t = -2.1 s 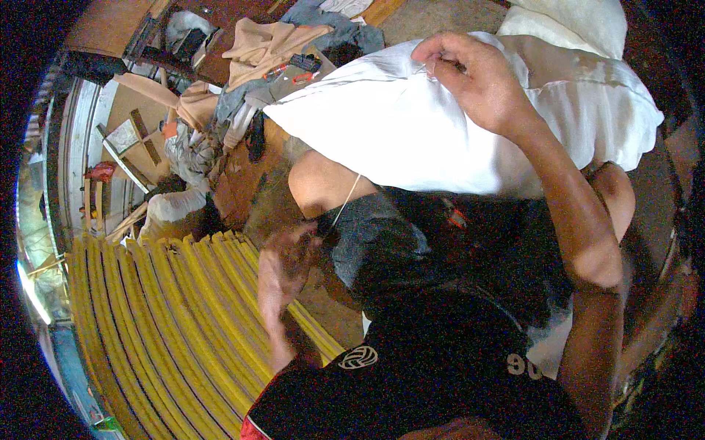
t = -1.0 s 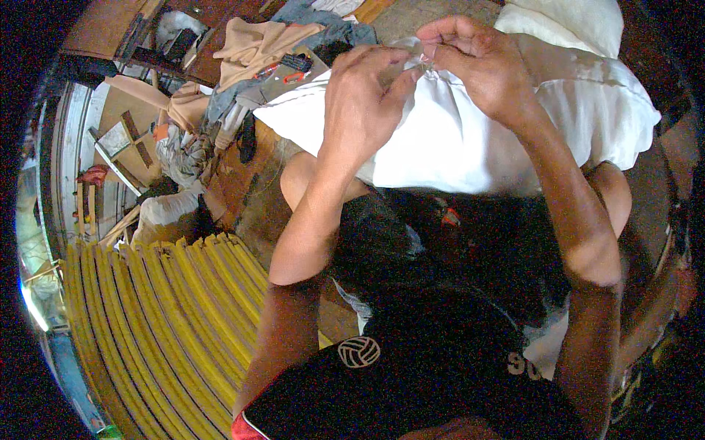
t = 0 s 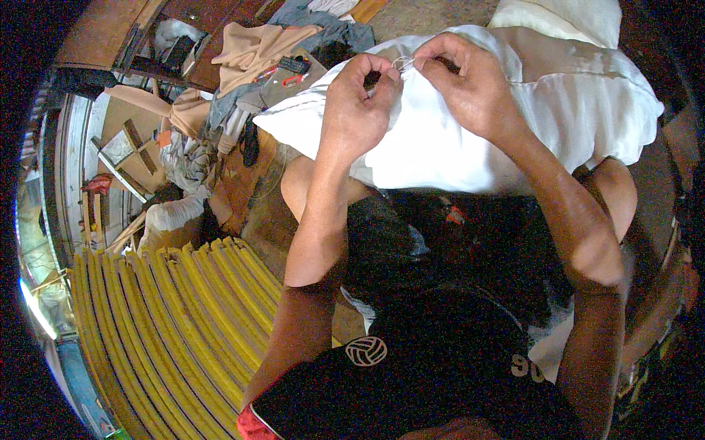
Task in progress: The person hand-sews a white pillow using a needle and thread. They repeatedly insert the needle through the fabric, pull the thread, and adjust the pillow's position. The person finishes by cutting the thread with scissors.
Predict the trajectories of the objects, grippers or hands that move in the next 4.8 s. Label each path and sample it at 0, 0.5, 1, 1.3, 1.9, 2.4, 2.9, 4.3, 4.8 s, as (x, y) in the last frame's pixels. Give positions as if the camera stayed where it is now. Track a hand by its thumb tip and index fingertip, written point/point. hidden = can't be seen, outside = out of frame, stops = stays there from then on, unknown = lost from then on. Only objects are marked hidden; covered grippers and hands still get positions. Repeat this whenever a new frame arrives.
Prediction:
sewing needle with white thread: (403, 63) (401, 56) (412, 54) (393, 51) (376, 30) (369, 28) (404, 14) (223, 165) (258, 184)
left hand: (394, 75)/(390, 76) (386, 55)/(390, 56) (405, 68)/(398, 55) (386, 54)/(373, 27) (305, 18)/outside outside outside (182, 217)/(196, 199) (172, 224)/(182, 225)
right hand: (418, 61)/(419, 59) (423, 57)/(422, 53) (427, 55)/(427, 50) (414, 62)/(414, 55) (428, 43)/(429, 37) (436, 53)/(413, 41) (422, 50)/(408, 41) (462, 50)/(455, 28) (500, 44)/(507, 40)

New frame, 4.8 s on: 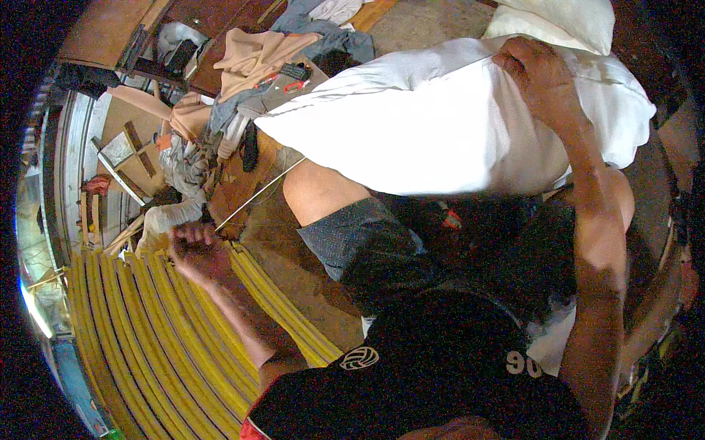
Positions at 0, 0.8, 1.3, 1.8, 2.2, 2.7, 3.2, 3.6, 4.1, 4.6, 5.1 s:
sewing needle with white thread: (259, 194) (306, 282) (397, 249) (572, 255) (477, 77) (469, 81) (461, 84) (459, 86) (427, 89) (426, 96) (428, 99)
left hand: (173, 232)/(183, 233) (142, 233)/(143, 211) (169, 225)/(174, 213) (282, 214)/(280, 199) (396, 110)/(395, 97) (394, 110)/(393, 98) (394, 108)/(393, 97) (394, 108)/(393, 97) (398, 105)/(402, 96) (407, 100)/(408, 95) (409, 111)/(409, 99)
right hand: (499, 59)/(506, 55) (414, 353)/(401, 344) (656, 257)/(654, 248) unknown

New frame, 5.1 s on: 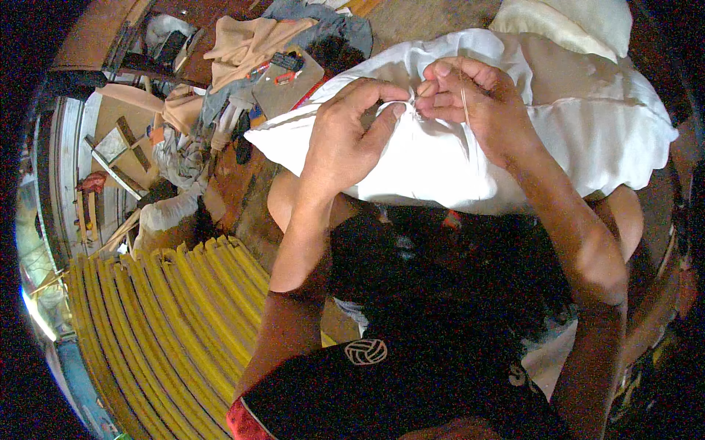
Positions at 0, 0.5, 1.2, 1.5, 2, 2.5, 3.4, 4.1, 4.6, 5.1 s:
large white satin pillow: (460, 125) (459, 125) (458, 124) (457, 123) (457, 123) (457, 123) (459, 122) (467, 116) (481, 115) (481, 114)
sewing needle with white thread: (422, 97) (419, 98) (415, 96) (414, 96) (413, 97) (413, 98) (413, 93) (409, 90) (369, 101) (421, 78)
left hand: (400, 111)/(401, 97) (400, 116)/(393, 103) (400, 114)/(394, 105) (398, 113)/(393, 102) (396, 110)/(391, 101) (397, 111)/(391, 101) (401, 100)/(397, 90) (380, 101)/(377, 96) (291, 137)/(293, 132) (367, 78)/(373, 76)
right hand: (441, 64)/(424, 77) (443, 62)/(426, 73) (445, 59)/(424, 69) (443, 61)/(423, 71) (441, 62)/(420, 71) (439, 61)/(420, 74) (439, 70)/(420, 77) (458, 40)/(430, 58) (437, 46)/(413, 68) (434, 53)/(415, 74)

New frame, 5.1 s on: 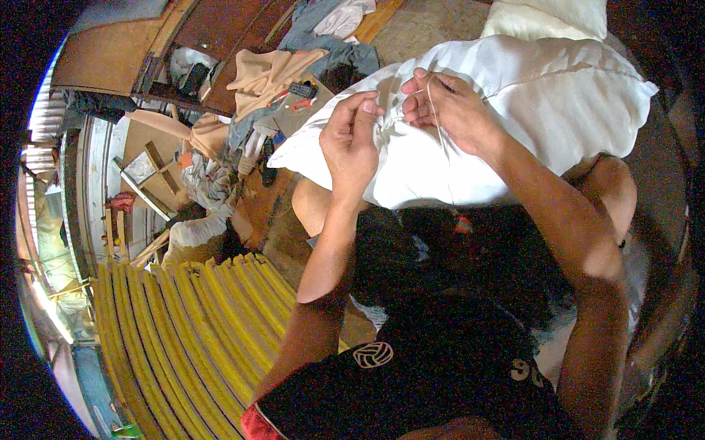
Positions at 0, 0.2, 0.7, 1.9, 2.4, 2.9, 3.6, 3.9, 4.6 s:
large white satin pillow: (468, 123) (463, 120) (446, 129) (451, 127) (447, 126) (434, 135) (434, 135) (434, 135) (440, 130)
sewing needle with white thread: (405, 97) (348, 119) (267, 210) (259, 218) (275, 217) (353, 241) (337, 210) (375, 145) (389, 112)
left hand: (355, 103)/(360, 100) (187, 152)/(194, 144) (210, 243)/(210, 242) (173, 263)/(188, 271) (220, 257)/(229, 248) (301, 251)/(308, 181) (324, 276)/(321, 243) (298, 237)/(291, 210) (372, 117)/(372, 115)
right hand: (415, 72)/(403, 94) (424, 72)/(413, 88) (471, 46)/(428, 44) (467, 91)/(462, 80) (467, 80)/(466, 69) (376, 250)/(369, 241) (414, 81)/(407, 81) (432, 41)/(418, 42) (409, 82)/(401, 85)

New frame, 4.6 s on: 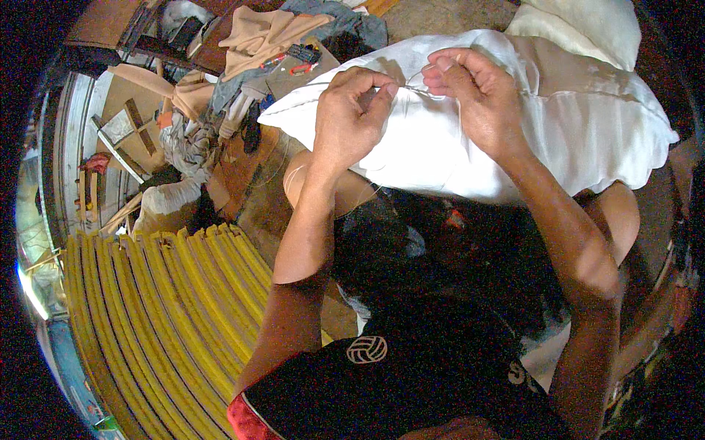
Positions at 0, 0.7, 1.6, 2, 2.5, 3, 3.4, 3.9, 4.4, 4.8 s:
large white satin pillow: (465, 119) (471, 117) (473, 118) (476, 119) (483, 118) (485, 115) (476, 107) (484, 108) stops
sewing needle with white thread: (412, 88) (420, 78) (423, 89) (422, 90) (427, 89) (421, 86) (322, 112) (383, 238) (425, 215) (659, 239)
left hand: (391, 90)/(390, 87) (396, 85)/(392, 83) (405, 99)/(399, 89) (408, 99)/(404, 89) (413, 97)/(409, 88) (407, 92)/(406, 85) (166, 161)/(166, 168) (400, 172)/(400, 174) (360, 171)/(396, 158) (435, 92)/(437, 58)
right hand: (444, 60)/(430, 61) (445, 57)/(431, 64) (445, 61)/(435, 65) (448, 65)/(437, 67) (445, 72)/(434, 73) (445, 67)/(432, 66) (446, 46)/(432, 47) (435, 314)/(432, 296) (621, 192)/(598, 181) (653, 244)/(645, 233)

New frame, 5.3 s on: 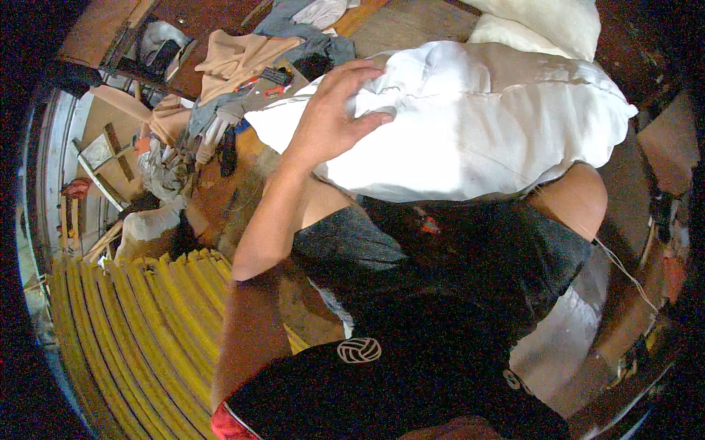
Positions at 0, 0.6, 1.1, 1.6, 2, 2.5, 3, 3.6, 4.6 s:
sewing needle with white thread: (626, 273) (415, 54) (396, 62) (381, 83) (376, 89) (381, 108) (384, 108) (383, 104) (367, 95)
left hand: (384, 103)/(381, 85) (361, 107)/(357, 97) (356, 110)/(354, 99) (353, 112)/(352, 103) (352, 111)/(353, 102) (362, 105)/(362, 101) (370, 105)/(370, 102) (371, 106)/(370, 104) (334, 109)/(335, 107)
right hand: (643, 236)/(638, 227) (408, 58)/(395, 60) (384, 69)/(378, 74) (381, 81)/(381, 84) (379, 84)/(377, 87) (387, 80)/(379, 87) (391, 85)/(384, 86) (391, 94)/(384, 94) (389, 85)/(400, 101)

